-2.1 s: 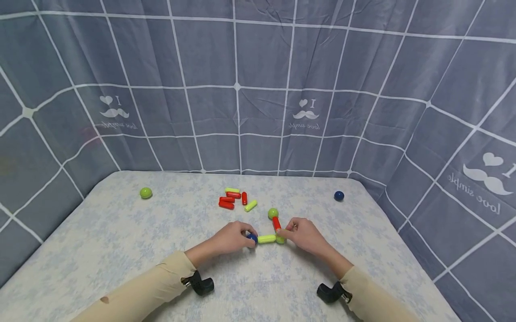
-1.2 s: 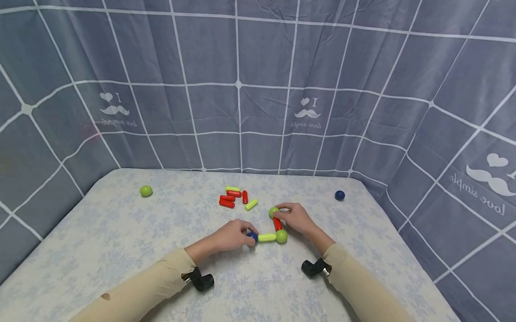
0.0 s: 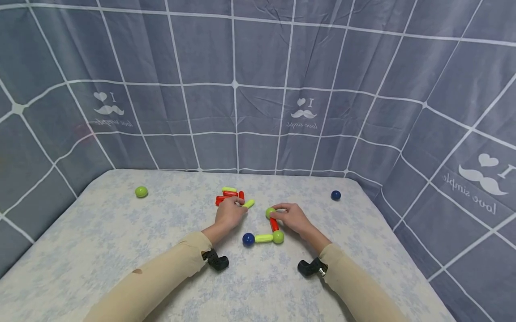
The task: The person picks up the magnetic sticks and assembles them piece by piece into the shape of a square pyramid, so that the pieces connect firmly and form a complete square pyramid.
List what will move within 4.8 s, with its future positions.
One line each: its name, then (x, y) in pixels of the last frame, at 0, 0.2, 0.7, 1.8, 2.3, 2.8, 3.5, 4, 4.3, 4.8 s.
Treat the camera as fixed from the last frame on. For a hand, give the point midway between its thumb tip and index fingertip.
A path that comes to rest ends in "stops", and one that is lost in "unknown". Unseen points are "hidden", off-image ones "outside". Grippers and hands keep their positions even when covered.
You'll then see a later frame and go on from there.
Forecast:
yellow-green magnetic stick: (248, 205) (249, 204) (249, 205) (257, 214) stops
left hand: (243, 206) (243, 207) (243, 208) (249, 216) (251, 216) (240, 207) (203, 197) (175, 190) (160, 186) (142, 186)

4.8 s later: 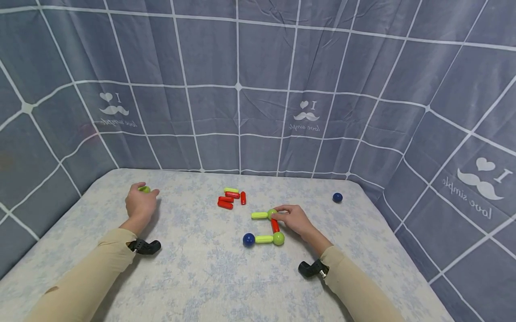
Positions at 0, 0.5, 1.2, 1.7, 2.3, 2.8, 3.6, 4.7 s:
green magnetic ball: (144, 191) (145, 191) (148, 191) (153, 192) (172, 192) (189, 197) (219, 207) (242, 216)
left hand: (146, 186) (138, 189) (140, 191) (147, 192) (168, 192) (185, 195) (217, 205) (240, 216)

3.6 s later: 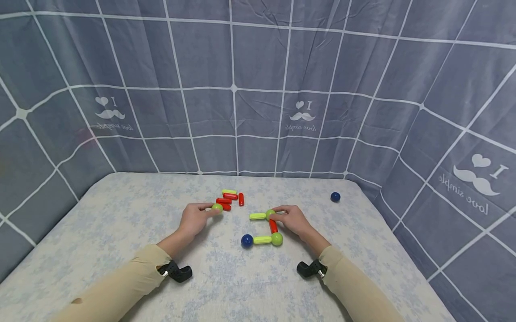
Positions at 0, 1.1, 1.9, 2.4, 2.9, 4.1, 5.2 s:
green magnetic ball: (217, 208) (240, 218) (245, 217) stops
red magnetic stick: (225, 207) (225, 207) (225, 207) (225, 207) (225, 207) (226, 208) (237, 223)
left hand: (214, 207) (237, 217) (240, 214) (224, 207) (221, 207) (222, 215) (233, 228)

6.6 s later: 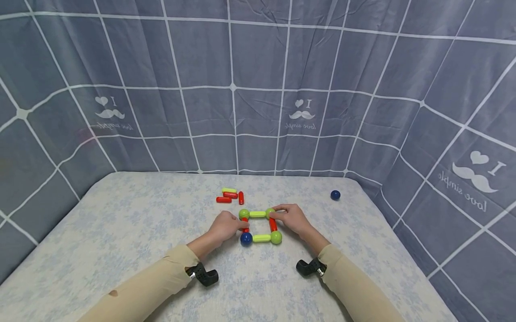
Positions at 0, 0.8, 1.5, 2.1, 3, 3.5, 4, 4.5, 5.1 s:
left hand: (242, 230) (240, 234) (241, 230) (237, 210) (240, 201) (238, 206) (234, 212) (238, 210) (237, 207)

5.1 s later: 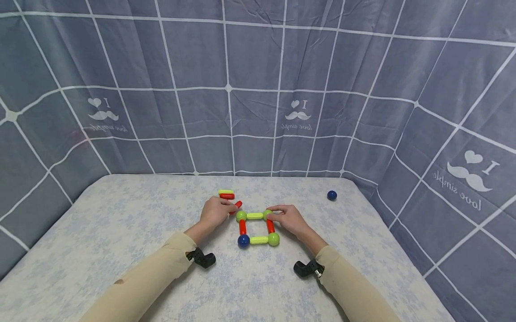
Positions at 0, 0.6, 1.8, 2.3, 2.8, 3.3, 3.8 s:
yellow-green magnetic stick: (255, 216) (255, 216) (255, 216) (255, 216) (255, 216) (262, 216) (271, 226)
green magnetic ball: (241, 216) (241, 216) (241, 216) (241, 216) (241, 216) (252, 209) (269, 214)
red magnetic stick: (243, 227) (243, 227) hidden hidden hidden (246, 217) (256, 216)
red magnetic stick: (237, 206) (242, 210) (246, 225) (243, 227) (243, 229) (238, 216) (245, 207)
left hand: (233, 209) (238, 212) (244, 227) (240, 229) (242, 238) (235, 224) (240, 214)
right hand: (262, 213) (263, 213) (263, 214) (263, 214) (263, 213) (269, 222) (271, 238)

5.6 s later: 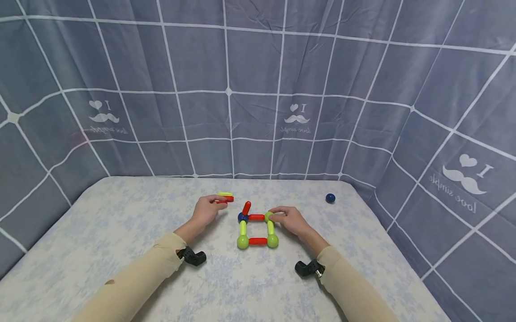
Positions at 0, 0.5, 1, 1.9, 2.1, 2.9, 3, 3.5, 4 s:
red magnetic stick: (220, 202) (222, 203) (222, 204) (228, 207) (229, 209) (242, 221) (244, 223) (247, 225) (248, 227)
left hand: (224, 203) (220, 203) (220, 206) (226, 206) (227, 208) (242, 218) (244, 219) (247, 222) (246, 223)

